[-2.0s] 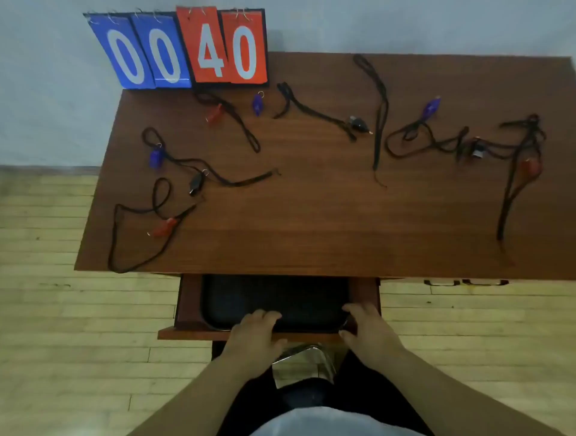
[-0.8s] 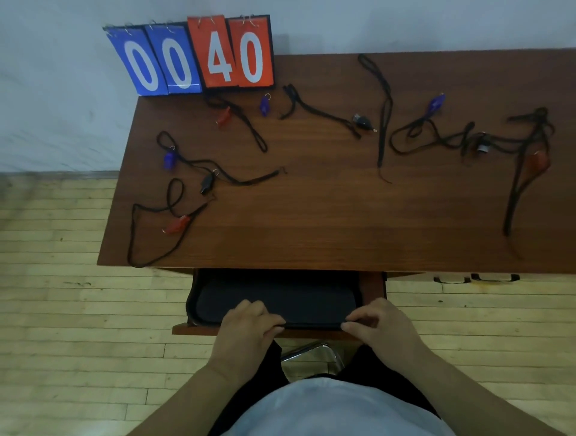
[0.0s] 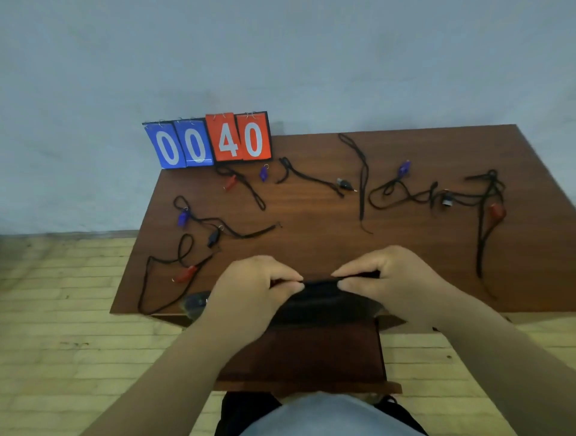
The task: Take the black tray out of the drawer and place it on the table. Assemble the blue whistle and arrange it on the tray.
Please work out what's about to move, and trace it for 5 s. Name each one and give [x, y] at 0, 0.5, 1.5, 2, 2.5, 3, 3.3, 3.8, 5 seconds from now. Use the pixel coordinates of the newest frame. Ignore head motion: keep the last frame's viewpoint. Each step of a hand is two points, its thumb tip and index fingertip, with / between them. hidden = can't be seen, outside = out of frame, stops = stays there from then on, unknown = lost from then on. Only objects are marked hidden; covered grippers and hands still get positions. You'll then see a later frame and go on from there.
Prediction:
black tray: [292, 302] [320, 269] [326, 256] [324, 256] [332, 258] stops
blue whistle: [264, 173] [264, 173] [264, 173] [264, 173] [264, 173] [264, 173] [265, 173] [269, 165] [324, 222]
black whistle: [345, 184] [345, 184] [345, 184] [345, 184] [345, 184] [345, 184] [342, 184] [343, 180] [351, 224]
left hand: [298, 278]/[304, 273] [327, 279]/[338, 269] [327, 297]/[331, 293] [327, 299]/[331, 293] [308, 247]/[308, 237] [275, 176]/[267, 161] [267, 174]/[264, 165] [269, 168]/[267, 158] [321, 224]/[326, 219]
right hand: [343, 280]/[330, 275] [378, 286]/[366, 276] [360, 302]/[356, 297] [357, 299]/[354, 294] [339, 247]/[339, 241] [341, 178]/[343, 167] [343, 184]/[341, 179] [343, 179]/[340, 177] [351, 223]/[349, 215]

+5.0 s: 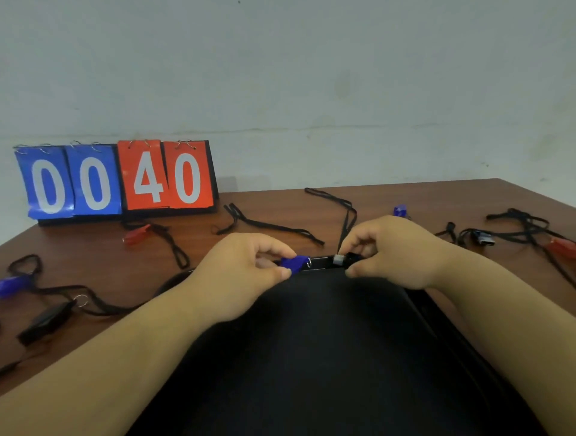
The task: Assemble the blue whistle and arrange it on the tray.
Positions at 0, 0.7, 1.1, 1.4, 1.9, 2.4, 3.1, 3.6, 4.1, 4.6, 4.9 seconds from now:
blue whistle: [293, 264] [301, 261] [333, 255] [330, 251] [342, 254] [354, 270] [352, 267] [360, 265] stops
black whistle: [347, 261] [365, 265] [380, 262] [389, 261] [389, 261] [389, 261] [389, 261] [387, 260] [385, 261] [384, 266] [384, 266]
left hand: [289, 271]/[298, 256] [293, 273]/[305, 253] [324, 260]/[340, 247] [320, 257]/[333, 244] [333, 260]/[341, 241] [345, 271]/[356, 256] [340, 263]/[351, 253] [348, 261]/[359, 252] [347, 264]/[358, 252] [367, 242]/[371, 220] [381, 234]/[383, 217]
right hand: [345, 270]/[338, 256] [365, 271]/[355, 264] [372, 270]/[366, 257] [354, 261]/[357, 240] [351, 263]/[351, 247] [363, 275]/[353, 266] [366, 278]/[359, 259] [379, 271]/[368, 254] [382, 273]/[368, 251] [404, 251]/[400, 222] [417, 250]/[412, 228]

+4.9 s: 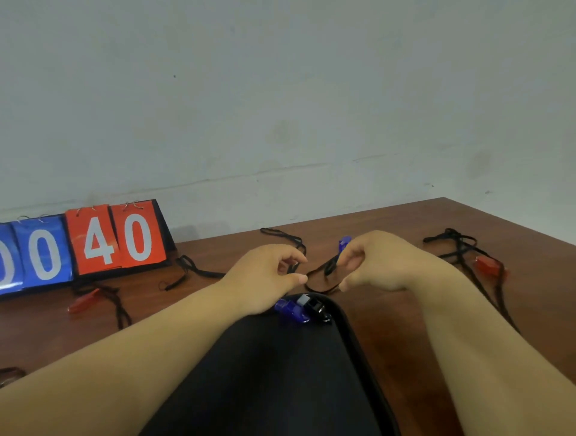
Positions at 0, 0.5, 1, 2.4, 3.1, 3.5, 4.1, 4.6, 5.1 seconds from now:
blue whistle: [345, 244] [345, 244] [347, 242] [205, 292] [183, 327] [175, 303] stops
black whistle: hidden hidden [412, 261] [244, 277] [201, 303] [201, 300] [195, 301] [195, 299] [203, 311]
left hand: [305, 277]/[309, 259] [332, 260]/[333, 241] [355, 246]/[352, 234] [190, 285]/[207, 280] [187, 291]/[208, 288] [203, 297]/[217, 300] [204, 301]/[212, 288] [206, 297]/[205, 292] [208, 303]/[209, 289]
right hand: [338, 289]/[337, 266] [376, 264]/[372, 241] [406, 266]/[404, 248] [261, 277]/[258, 269] [226, 298]/[219, 288] [217, 300]/[209, 284] [215, 297]/[210, 282] [210, 315]/[202, 293] [223, 324]/[213, 301]

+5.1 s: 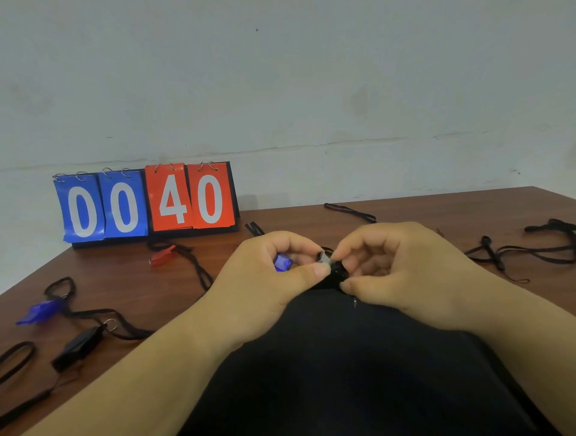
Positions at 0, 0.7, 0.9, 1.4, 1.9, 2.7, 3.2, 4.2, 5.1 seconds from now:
blue whistle: [283, 263] [327, 284] [329, 283] hidden hidden hidden [317, 262] [352, 234] [346, 276]
black whistle: [333, 271] [359, 311] [360, 306] [360, 292] [359, 282] stops
left hand: [324, 265]/[323, 251] [350, 308]/[352, 297] [351, 302]/[356, 288] [349, 287]/[356, 276] [348, 277]/[353, 266] [349, 277]/[352, 264] [316, 251]/[343, 233] [340, 238]/[349, 222] [340, 281]/[350, 267]
right hand: [343, 289]/[335, 263] [361, 323]/[363, 306] [361, 316]/[365, 300] [362, 304]/[362, 275] [365, 293]/[365, 275] [360, 291]/[359, 272] [355, 260]/[358, 242] [366, 236]/[366, 233] [352, 283]/[363, 276]

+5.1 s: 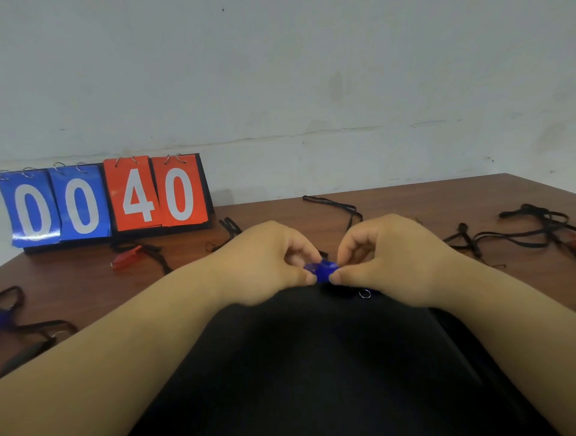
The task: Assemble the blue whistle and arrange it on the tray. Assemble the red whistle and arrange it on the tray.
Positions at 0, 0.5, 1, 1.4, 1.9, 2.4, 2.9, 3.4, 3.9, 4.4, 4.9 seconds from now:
blue whistle: [322, 271] [316, 296] [310, 283] [311, 279] [313, 279] stops
red whistle: [572, 247] [572, 247] [572, 247] [572, 247] [572, 247] [572, 247] [572, 247] [572, 247] outside outside outside
left hand: [317, 276]/[327, 261] [310, 304]/[320, 285] [306, 285]/[316, 272] [307, 281]/[316, 268] [307, 281]/[317, 270] [306, 281]/[318, 269] [308, 281]/[314, 258] [363, 274]/[354, 237] [489, 283]/[461, 240] [555, 264]/[524, 225] outside
right hand: [329, 278]/[340, 270] [324, 304]/[328, 298] [323, 290]/[318, 275] [325, 288]/[319, 276] [327, 286]/[317, 264] [332, 285]/[320, 267] [339, 285]/[329, 258] [412, 282]/[404, 247] outside outside outside

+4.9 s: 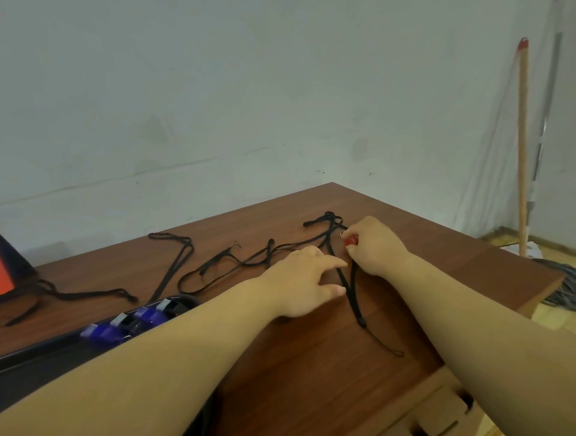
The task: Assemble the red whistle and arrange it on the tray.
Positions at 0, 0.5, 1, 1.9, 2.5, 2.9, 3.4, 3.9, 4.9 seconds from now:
red whistle: [351, 240] [340, 242] [345, 268] [246, 168] outside [10, 302] [53, 316] [82, 315] [100, 343]
black lanyard: [343, 274] [343, 274] [318, 296] [134, 294] outside outside outside outside outside
left hand: [345, 287]/[348, 260] [337, 301]/[336, 280] [324, 354]/[341, 331] [89, 136]/[88, 134] outside outside outside [25, 329]/[25, 325] [56, 358]/[69, 345]
right hand: [350, 244]/[341, 237] [335, 245]/[333, 239] [345, 281]/[340, 264] [232, 177]/[230, 156] outside outside outside [50, 341]/[43, 322] [59, 362]/[70, 346]

